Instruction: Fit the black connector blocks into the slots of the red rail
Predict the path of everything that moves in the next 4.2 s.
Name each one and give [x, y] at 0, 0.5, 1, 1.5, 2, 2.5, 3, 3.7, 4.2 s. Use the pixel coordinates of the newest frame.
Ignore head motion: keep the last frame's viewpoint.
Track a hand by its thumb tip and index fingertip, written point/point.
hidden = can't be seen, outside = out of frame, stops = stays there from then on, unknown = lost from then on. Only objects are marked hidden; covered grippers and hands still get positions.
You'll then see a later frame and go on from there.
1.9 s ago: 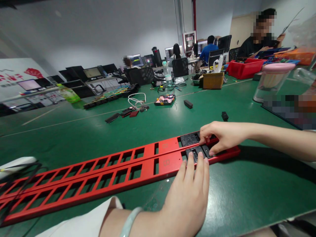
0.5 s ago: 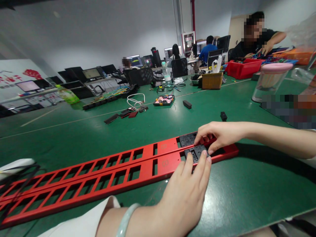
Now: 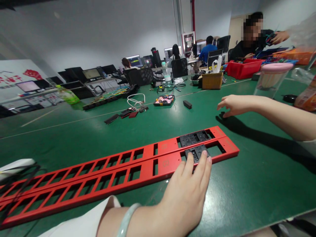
black connector block: [223, 115] [222, 115] [212, 128] [210, 148] stops
right hand: [223, 116]/[217, 111] [226, 119]/[219, 115] [218, 134]/[210, 126] [217, 157]/[211, 147] [216, 159]/[210, 148] [216, 159]/[211, 148] [216, 158]/[208, 146] [215, 160]/[209, 147] [215, 160]/[208, 145]

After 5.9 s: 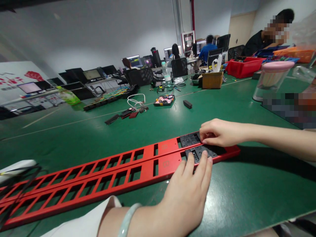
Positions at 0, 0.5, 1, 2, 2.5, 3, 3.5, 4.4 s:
row of black connector blocks: [191, 140] [191, 140] [192, 140] [194, 138] [193, 138] [192, 138] [193, 138] [186, 128]
left hand: [205, 188]/[212, 164] [199, 161]/[187, 138] [193, 146]/[188, 138] [189, 145]/[186, 139] [194, 145]/[191, 138] [193, 143]/[190, 139] [197, 145]/[191, 138] [187, 134]/[182, 128]
right hand: [205, 142]/[206, 143] [201, 135]/[202, 135] [197, 139]/[194, 135] [197, 143]/[194, 136] [198, 144]/[192, 135] [198, 142]/[193, 135] [198, 143]/[192, 134] [190, 132]/[186, 122]

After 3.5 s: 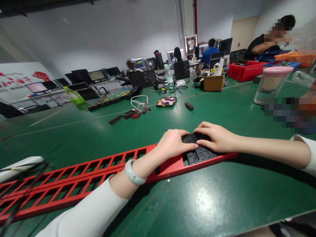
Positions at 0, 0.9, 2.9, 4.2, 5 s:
row of black connector blocks: [194, 138] [188, 129] [190, 130] [190, 130] hidden
row of black connector blocks: [201, 155] [201, 155] [190, 153] [204, 126] [211, 124]
left hand: [198, 145]/[192, 139] [188, 135]/[183, 129] [180, 128]/[183, 132] [181, 131]/[178, 134] [171, 132]/[174, 130]
right hand: [199, 143]/[193, 134] [191, 133]/[187, 123] [181, 158]/[192, 151] [199, 125]/[208, 122] [180, 136]/[177, 134]

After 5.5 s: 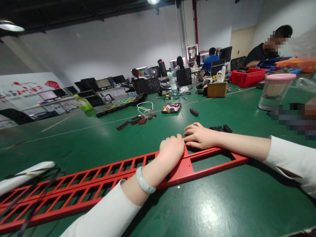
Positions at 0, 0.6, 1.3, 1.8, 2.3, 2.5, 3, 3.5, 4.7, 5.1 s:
black connector block: hidden hidden [188, 135] [189, 133] [195, 133] [194, 137] [194, 141] [194, 144] [193, 146] [193, 146]
left hand: [182, 140]/[178, 140] [181, 142]/[179, 142] [183, 141]/[180, 141] [184, 140]/[180, 141] [185, 141]/[181, 144] [190, 144]/[184, 145] [198, 189]/[186, 145] [197, 180]/[186, 146] stops
right hand: [188, 146]/[185, 144] [188, 146]/[185, 144] [189, 146]/[185, 143] [190, 137]/[183, 132] [196, 140]/[190, 129] [198, 145]/[190, 134] [198, 145]/[187, 136] [197, 151]/[189, 138] [196, 153]/[188, 143] [196, 153]/[188, 145]

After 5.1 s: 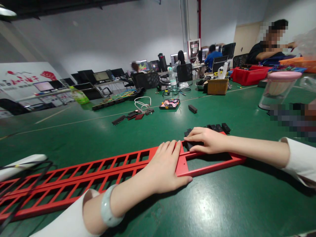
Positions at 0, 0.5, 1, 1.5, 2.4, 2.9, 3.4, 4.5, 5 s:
right hand: [191, 152]/[184, 143] [191, 151]/[185, 146] [192, 152]/[187, 148] [192, 152]/[187, 149] [189, 148]/[184, 140] [190, 147]/[184, 140] [189, 148]/[186, 142] [198, 141]/[194, 140] [195, 146]/[189, 136]

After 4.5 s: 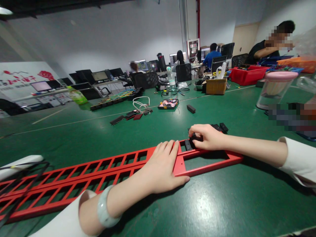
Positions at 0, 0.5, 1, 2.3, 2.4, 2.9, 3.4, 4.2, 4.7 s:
right hand: [196, 141]/[191, 140] [193, 146]/[186, 137] [194, 151]/[189, 139] [194, 154]/[189, 142] [194, 154]/[189, 142] [192, 152]/[190, 144] [192, 147]/[189, 146] [191, 136]/[191, 134] [190, 139]/[190, 138]

